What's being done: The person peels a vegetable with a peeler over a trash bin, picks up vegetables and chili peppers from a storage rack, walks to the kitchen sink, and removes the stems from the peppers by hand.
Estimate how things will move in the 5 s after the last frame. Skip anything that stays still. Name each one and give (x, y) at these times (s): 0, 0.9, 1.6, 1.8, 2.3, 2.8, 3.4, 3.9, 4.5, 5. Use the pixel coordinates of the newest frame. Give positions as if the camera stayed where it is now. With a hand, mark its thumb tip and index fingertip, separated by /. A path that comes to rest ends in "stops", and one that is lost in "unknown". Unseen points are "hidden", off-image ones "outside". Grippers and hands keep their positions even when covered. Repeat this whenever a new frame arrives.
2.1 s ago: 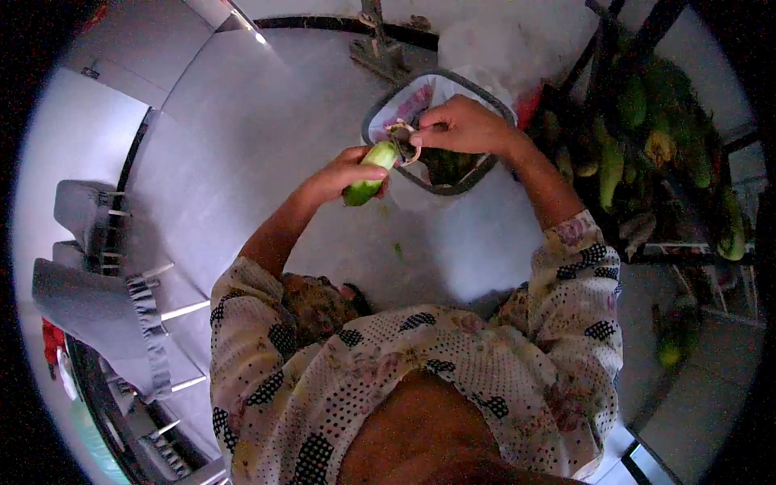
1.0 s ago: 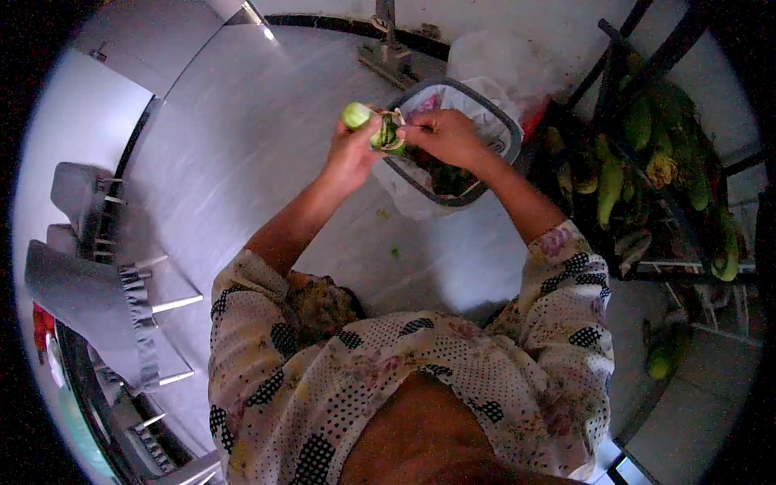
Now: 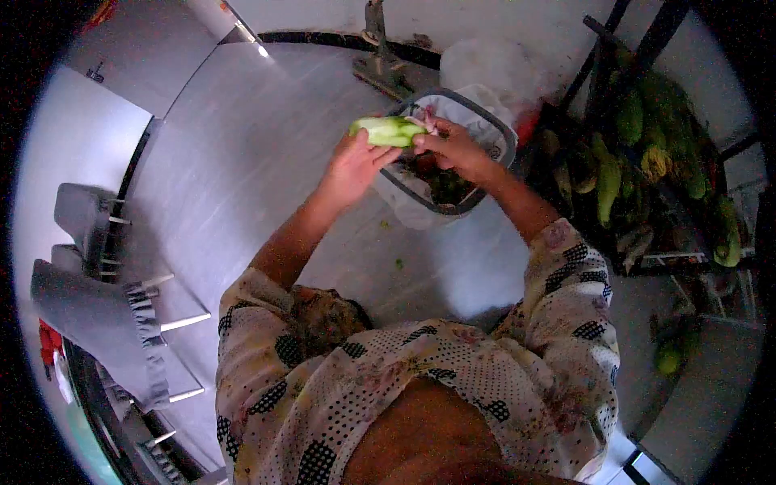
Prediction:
small peeled cucumber: (388, 131) (391, 164) (390, 159) (390, 160) (389, 160) (396, 159) (396, 161) (397, 154) (399, 152) (397, 148)
pink vegetable peeler: (430, 124) (426, 149) (444, 142) (437, 135) (447, 143) (441, 143) (448, 142) (442, 137) (446, 132) (431, 127)
left hand: (370, 132)/(381, 118) (392, 180)/(401, 151) (393, 168)/(401, 147) (397, 172)/(398, 144) (391, 179)/(396, 145) (394, 186)/(399, 146) (390, 184)/(394, 138) (385, 173)/(383, 151) (393, 173)/(391, 143) (406, 158)/(399, 139)
right hand: (416, 138)/(414, 132) (438, 152)/(445, 145) (451, 144)/(461, 141) (449, 138)/(459, 134) (453, 143)/(464, 141) (449, 146)/(459, 143) (455, 142)/(465, 140) (445, 139)/(455, 134) (452, 137)/(460, 133) (442, 128)/(446, 126)

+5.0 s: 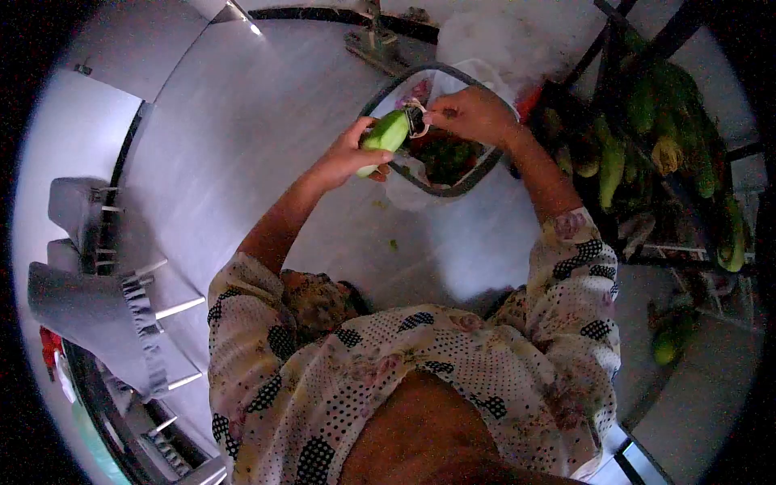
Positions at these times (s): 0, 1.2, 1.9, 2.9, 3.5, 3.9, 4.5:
small peeled cucumber: (383, 139) (385, 135) (394, 151) (371, 144) (355, 157) (355, 163) (348, 157)
pink vegetable peeler: (420, 118) (421, 123) (412, 105) (438, 110) (428, 117) (390, 137) (392, 128)
left hand: (392, 152)/(385, 129) (373, 156)/(368, 142) (383, 130)/(394, 136) (364, 113)/(388, 127) (351, 129)/(377, 147) (363, 161)/(380, 136) (346, 155)/(376, 138)
right hand: (431, 119)/(436, 116) (433, 126)/(444, 121) (420, 111)/(414, 116) (445, 116)/(453, 107) (435, 121)/(448, 114) (402, 141)/(405, 129) (405, 137)/(410, 123)

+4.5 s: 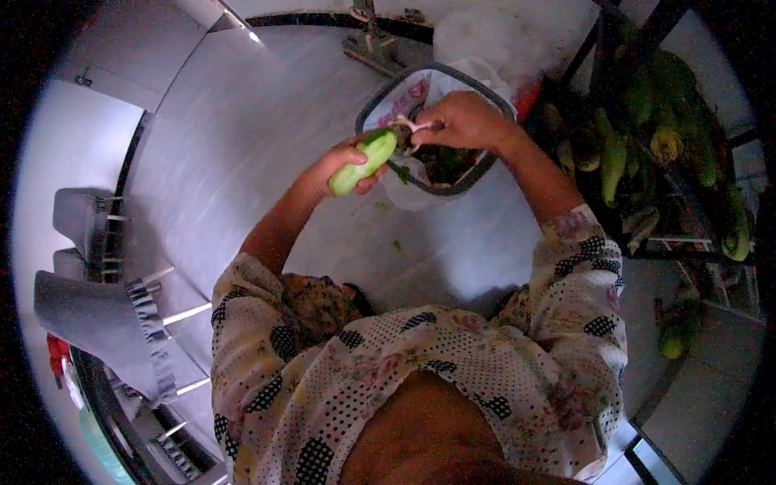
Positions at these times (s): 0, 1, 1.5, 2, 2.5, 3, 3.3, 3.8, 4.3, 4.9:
small peeled cucumber: (363, 162) (380, 169) (381, 164) (383, 160) (387, 151) (386, 153) (381, 151) (386, 151) (388, 146) (385, 139)
pink vegetable peeler: (406, 132) (428, 134) (435, 134) (437, 134) (450, 128) (408, 142) (395, 150) (401, 149) (438, 129) (437, 123)
left hand: (361, 160)/(390, 143) (396, 175)/(396, 142) (397, 173)/(395, 137) (389, 179)/(382, 137) (386, 170)/(380, 139) (387, 168)/(375, 146) (377, 165)/(370, 144) (375, 163)/(369, 143) (371, 158)/(366, 146) (375, 151)/(368, 131)
right hand: (420, 142)/(424, 128) (439, 144)/(448, 133) (444, 145)/(452, 137) (442, 140)/(456, 133) (452, 134)/(465, 128) (418, 152)/(426, 139) (405, 159)/(415, 147) (409, 160)/(422, 149) (446, 136)/(456, 128) (446, 131)/(457, 126)

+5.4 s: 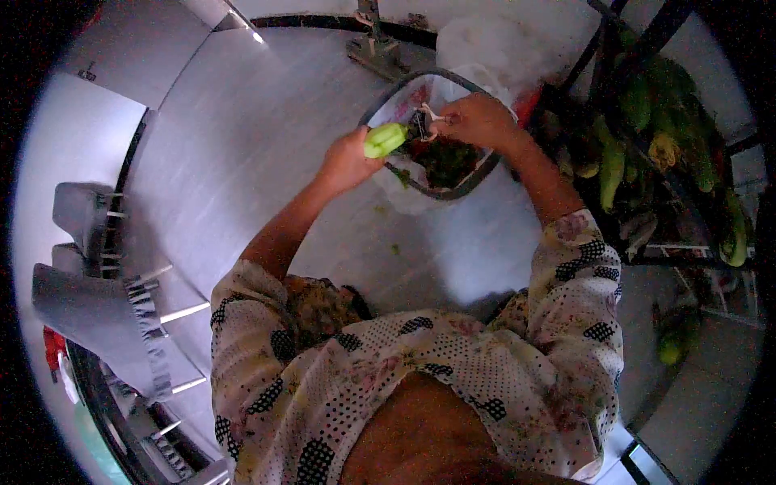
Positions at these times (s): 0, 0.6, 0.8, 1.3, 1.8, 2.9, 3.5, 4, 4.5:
small peeled cucumber: (384, 141) (371, 145) (356, 141) (349, 145) (376, 139) (252, 167) (322, 160) (309, 170) (309, 167)
pink vegetable peeler: (428, 121) (437, 113) (433, 127) (424, 151) (447, 123) (265, 162) (331, 154) (322, 170) (326, 171)
left hand: (384, 159)/(371, 138) (385, 158)/(379, 153) (375, 146)/(368, 144) (367, 144)/(362, 148) (389, 143)/(395, 130) (248, 159)/(264, 147) (313, 131)/(327, 127) (306, 148)/(317, 140) (317, 164)/(324, 149)
right hand: (435, 131)/(444, 122) (443, 120)/(455, 118) (438, 142)/(448, 125) (430, 167)/(436, 152) (443, 125)/(447, 110) (359, 204)/(350, 197) (413, 252)/(414, 234) (410, 252)/(407, 245) (407, 272)/(407, 264)

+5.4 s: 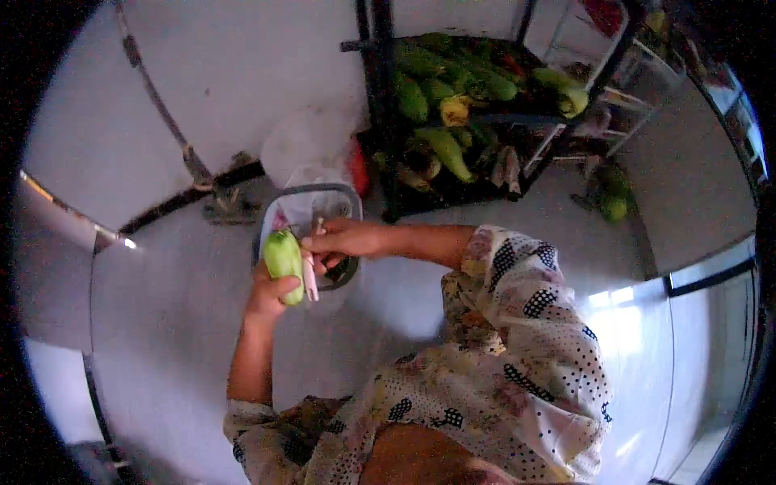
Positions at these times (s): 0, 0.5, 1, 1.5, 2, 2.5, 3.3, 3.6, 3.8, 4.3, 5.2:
small peeled cucumber: (285, 266) (308, 238) (304, 237) (288, 242) (302, 246) (299, 234) (280, 192) (289, 183) (282, 182) (262, 226) (252, 309)
pink vegetable peeler: (312, 264) (364, 139) (350, 173) (307, 220) (319, 227) (317, 214) (312, 192) (310, 183) (300, 190) (278, 233) (271, 313)
large peeled cucumber: (564, 92) (564, 92) (564, 92) (564, 92) (520, 95) (532, 88) (309, 213) (287, 225) (273, 223) (249, 254) (250, 339)
bunch of green chili peppers: (485, 51) (485, 51) (485, 51) (485, 51) (485, 51) (485, 51) (485, 51) (485, 51) (485, 51) (485, 51) (455, 87)
left hand: (292, 285)/(301, 246) (315, 246)/(325, 226) (309, 245)/(319, 220) (289, 249)/(301, 232) (306, 248)/(316, 235) (301, 232)/(310, 222) (291, 211)/(299, 200) (261, 222)/(288, 199) (242, 210)/(276, 186) (224, 246)/(257, 224) (217, 338)/(245, 308)
right hand: (306, 246)/(307, 261) (350, 134)/(340, 137) (352, 185)/(340, 193) (429, 110)/(434, 101) (514, 113)/(531, 89) (526, 88)/(527, 92) (315, 229)/(306, 179) (310, 231)/(290, 187) (339, 182)/(322, 156) (491, 64)/(500, 57) (457, 94)/(464, 78)

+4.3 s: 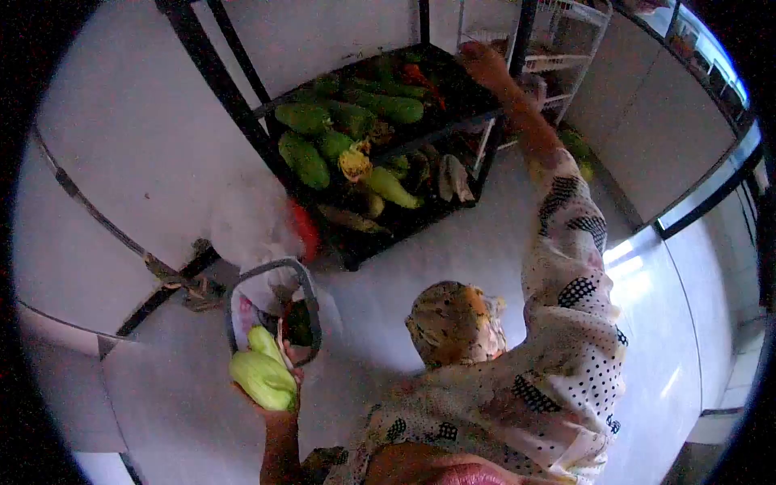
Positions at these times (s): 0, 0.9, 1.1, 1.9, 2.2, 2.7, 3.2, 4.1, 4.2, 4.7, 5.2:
small peeled cucumber: (264, 343) (293, 428) (290, 431) (259, 415) (256, 408) (253, 388) (258, 391) (268, 379) (269, 381) stops
pink vegetable peeler: (285, 344) (314, 424) (311, 426) (278, 413) (277, 409) (274, 391) (277, 388) (286, 375) (287, 376) (287, 388) (291, 384)
large peeled cucumber: (264, 380) (306, 464) (305, 467) (267, 450) (265, 445) (258, 425) (264, 430) (271, 416) (272, 419) (273, 429) (277, 422)
bunch of green chili peppers: (424, 64) (420, 87) (439, 75) (434, 99) (449, 81) (458, 72) (451, 67) (491, 112) (481, 100) (420, 96) (422, 104)
left hand: (233, 384)/(258, 341) (271, 470)/(285, 431) (268, 471)/(282, 431) (234, 459)/(255, 416) (227, 449)/(252, 409) (226, 433)/(249, 390) (229, 432)/(255, 394) (237, 418)/(266, 380) (239, 420)/(268, 385) (237, 433)/(263, 393) (241, 431)/(262, 395)
right hand: (461, 51)/(467, 40) (427, 99)/(428, 77) (433, 99)/(430, 79) (460, 102)/(440, 94) (440, 91)/(445, 88) (456, 89)/(454, 84) (449, 84)/(450, 80) (480, 106)/(473, 106) (461, 103)/(459, 101) (424, 105)/(424, 99) (421, 108)/(421, 102)

